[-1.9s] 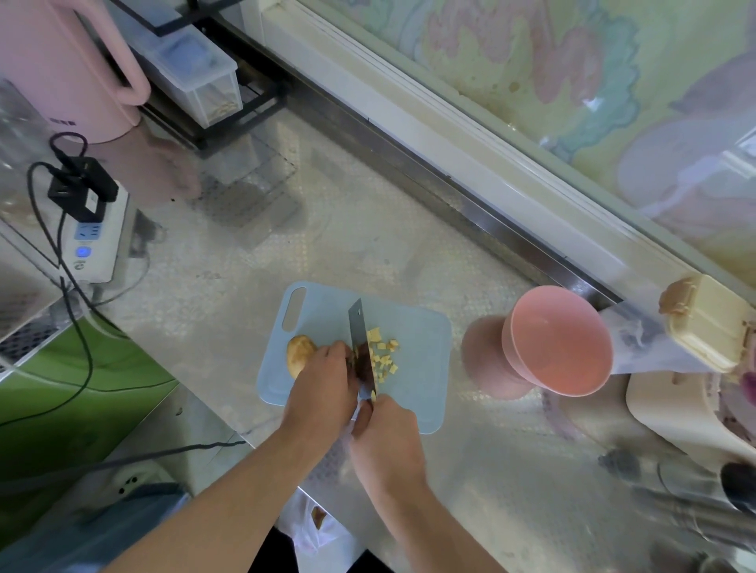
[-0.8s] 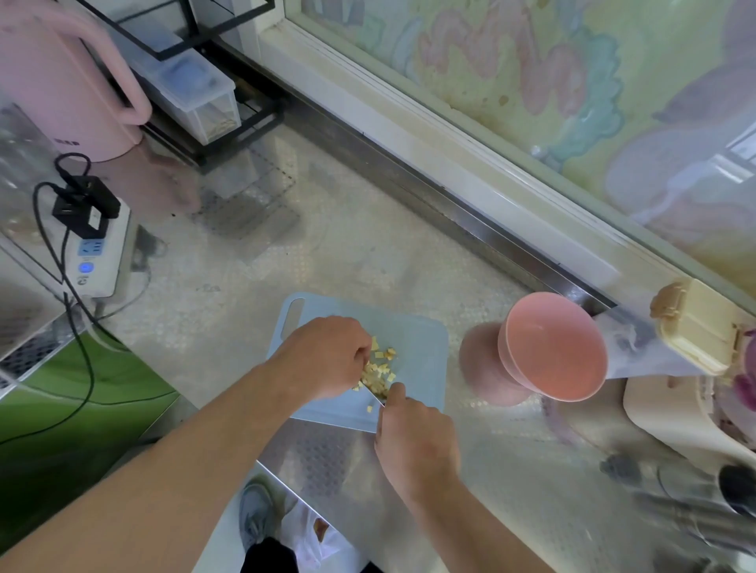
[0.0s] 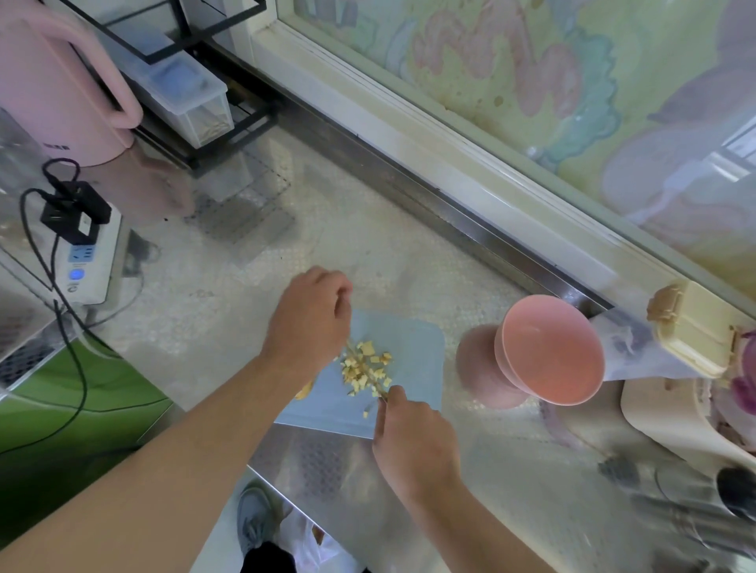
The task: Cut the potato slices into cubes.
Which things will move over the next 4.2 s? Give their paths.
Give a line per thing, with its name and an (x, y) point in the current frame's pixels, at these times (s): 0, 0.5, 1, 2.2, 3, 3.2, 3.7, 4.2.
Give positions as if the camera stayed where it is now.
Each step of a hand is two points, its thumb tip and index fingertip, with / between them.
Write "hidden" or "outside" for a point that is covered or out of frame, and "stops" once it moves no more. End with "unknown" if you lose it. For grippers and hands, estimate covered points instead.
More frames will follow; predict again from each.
cleaver with black handle: (366, 371) (400, 343) (393, 344) (369, 395) (368, 387) (373, 384) (378, 394) (381, 391)
pile of diced potato: (365, 370) (377, 373) (371, 371) (387, 375) (384, 365) stops
left hand: (338, 293)/(347, 294) (375, 351)/(369, 338) (347, 333)/(355, 327) (375, 379)/(375, 378) (385, 356)/(369, 349) (369, 323)/(354, 338) (359, 355)/(370, 373) (362, 351)/(384, 360)
right hand: (386, 407)/(391, 411) (417, 383)/(420, 409) (413, 386)/(419, 411) (387, 401)/(404, 390) (389, 403)/(406, 379) (397, 402)/(413, 379) (404, 412)/(414, 386) (411, 412)/(417, 384)

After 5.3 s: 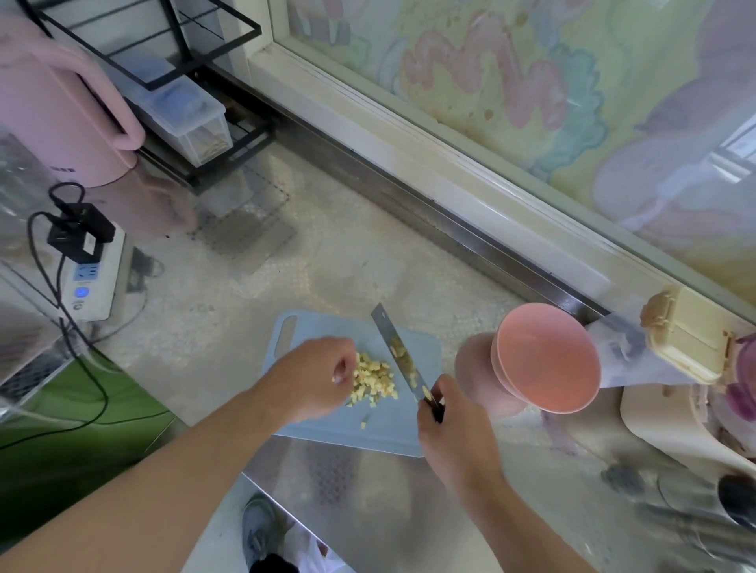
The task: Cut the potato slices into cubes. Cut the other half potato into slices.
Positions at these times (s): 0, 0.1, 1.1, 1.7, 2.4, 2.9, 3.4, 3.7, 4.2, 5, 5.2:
cleaver with black handle: (403, 358) (401, 359) (414, 354) (345, 391) (342, 391) (381, 368) (385, 370) (389, 367) (424, 358) (376, 365) (370, 370)
pile of diced potato: (372, 379) (372, 379) (372, 379) (372, 379) (365, 368) (393, 360) (386, 361) stops
potato half: hidden (295, 382) (295, 382) (295, 382) (295, 382) (295, 382) (295, 382) (295, 382) (295, 382) (299, 375) (309, 370)
left hand: (345, 371)/(347, 375) (356, 415)/(355, 405) (371, 365)/(366, 371) (280, 343)/(298, 328) (283, 350)/(301, 335) (289, 354)/(303, 346) (290, 356)/(303, 349) (365, 358)/(369, 348) (362, 339)/(370, 340) (333, 393)/(306, 362) (341, 384)/(317, 356)
right hand: (431, 406)/(438, 411) (428, 408)/(436, 413) (417, 402)/(434, 407) (366, 437)/(374, 439) (364, 434)/(375, 442) (402, 417)/(407, 422) (408, 418)/(417, 421) (406, 413)/(418, 422) (438, 404)/(447, 417) (397, 412)/(406, 424) (391, 417)/(398, 429)

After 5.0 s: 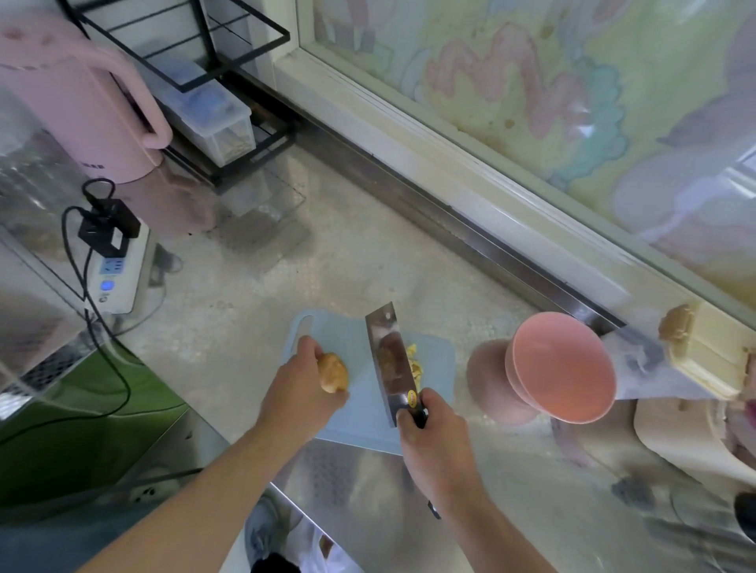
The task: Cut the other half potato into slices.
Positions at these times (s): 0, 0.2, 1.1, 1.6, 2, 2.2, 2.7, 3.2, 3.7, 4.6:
cleaver with black handle: (393, 367) (387, 373) (386, 361) (380, 366) (375, 368) (387, 366) (374, 368) (370, 371) (367, 371) (374, 370)
potato half: (332, 373) (341, 369) (360, 371) stops
left hand: (349, 394)/(323, 362) (357, 385)/(334, 357) (356, 379)/(346, 386) stops
right hand: (413, 415)/(422, 428) (406, 420)/(413, 432) (400, 417)/(398, 426) (394, 415)/(394, 432) (390, 420)/(389, 434) (400, 421)/(399, 434) (388, 419)/(387, 429) (382, 427)/(380, 436) (377, 430)/(373, 424) (383, 423)/(380, 432)

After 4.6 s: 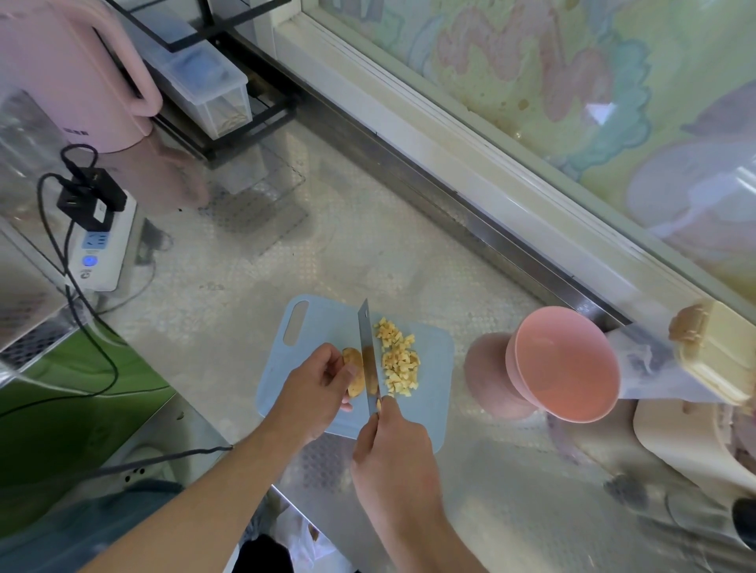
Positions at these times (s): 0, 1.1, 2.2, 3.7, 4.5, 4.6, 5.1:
cleaver with black handle: (370, 360) (372, 345) (361, 360) (365, 355) (359, 364) (357, 365) (356, 376)
right hand: (377, 417)/(374, 425) (379, 400)/(375, 406) (373, 419)/(369, 427) (373, 406)/(367, 420) (372, 418)/(364, 430) (368, 421)/(361, 431) (363, 440)/(359, 449)

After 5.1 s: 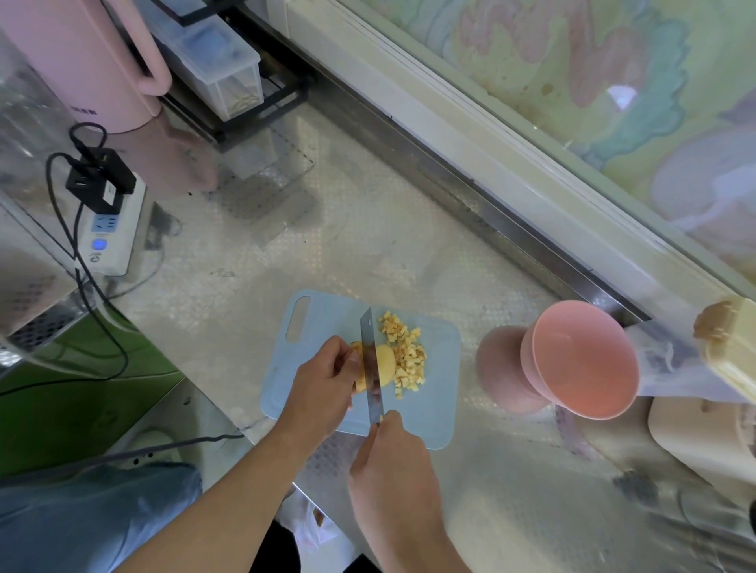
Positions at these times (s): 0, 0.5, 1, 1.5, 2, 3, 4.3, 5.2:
cleaver with black handle: (371, 367) (370, 360) (377, 341) (371, 353) (380, 342) (366, 349) (364, 364) (361, 367)
left hand: (353, 352)/(349, 371) (355, 347)/(347, 367) (353, 354)/(345, 375) (352, 363)/(347, 378) (349, 362)/(346, 378) (351, 357)/(349, 377) (350, 351)/(346, 370) (335, 356)/(337, 368)
right hand: (378, 432)/(374, 441) (375, 428)/(375, 426) (384, 396)/(381, 407) (380, 408)/(377, 424) (387, 398)/(381, 414) (372, 412)/(369, 410) (372, 434)/(373, 431) (371, 428)/(369, 431)

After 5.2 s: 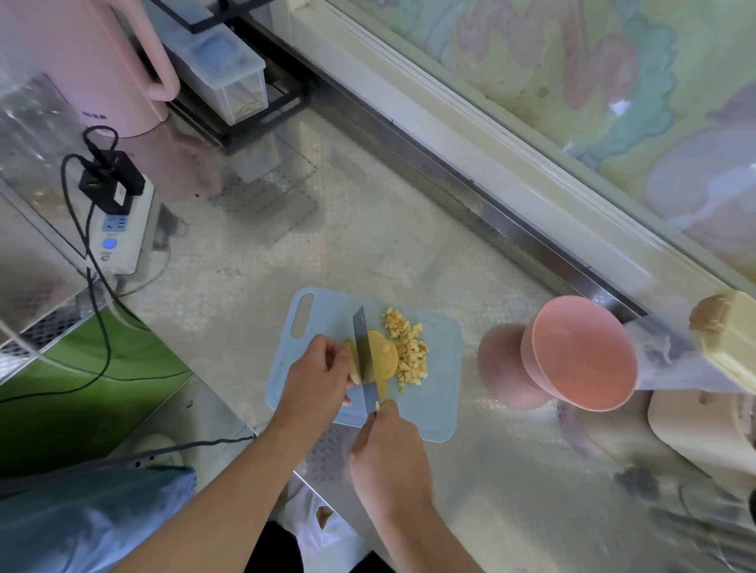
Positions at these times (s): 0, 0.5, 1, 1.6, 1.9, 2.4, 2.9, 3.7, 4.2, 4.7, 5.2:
cleaver with black handle: (365, 362) (370, 353) (419, 345) (416, 343) (406, 342) (409, 341) (421, 339) (434, 336) (430, 337) (411, 343) (404, 347)
potato half: (351, 362) (350, 370) (350, 370) (350, 370) (350, 370) (350, 370) (350, 370) (350, 370) (350, 370) (350, 370) (357, 376)
potato slice: (380, 380) (380, 380) (381, 381) (349, 368) (336, 363) (349, 364) hidden hidden hidden hidden hidden
small stack of potato slices: (383, 354) (383, 354) (383, 354) (383, 354) (383, 354) (383, 354) (392, 347) (399, 348) (396, 337) (350, 365) (355, 372)
left hand: (340, 350)/(342, 362) (325, 357)/(319, 363) (387, 389)/(373, 363) (341, 356)/(342, 348) (339, 356)/(326, 342) (368, 383)/(352, 330) (396, 353)/(388, 332) (389, 331)/(397, 326) (394, 346)/(386, 334) (332, 362)/(330, 346) (357, 390)/(347, 340)
right hand: (376, 420)/(373, 423) (380, 411)/(381, 419) (428, 406)/(429, 396) (428, 406)/(428, 393) (418, 405)/(419, 393) (420, 403)/(420, 392) (429, 401)/(429, 390) (441, 399)/(440, 387) (437, 401)/(436, 390) (420, 411)/(421, 396) (415, 414)/(414, 401)

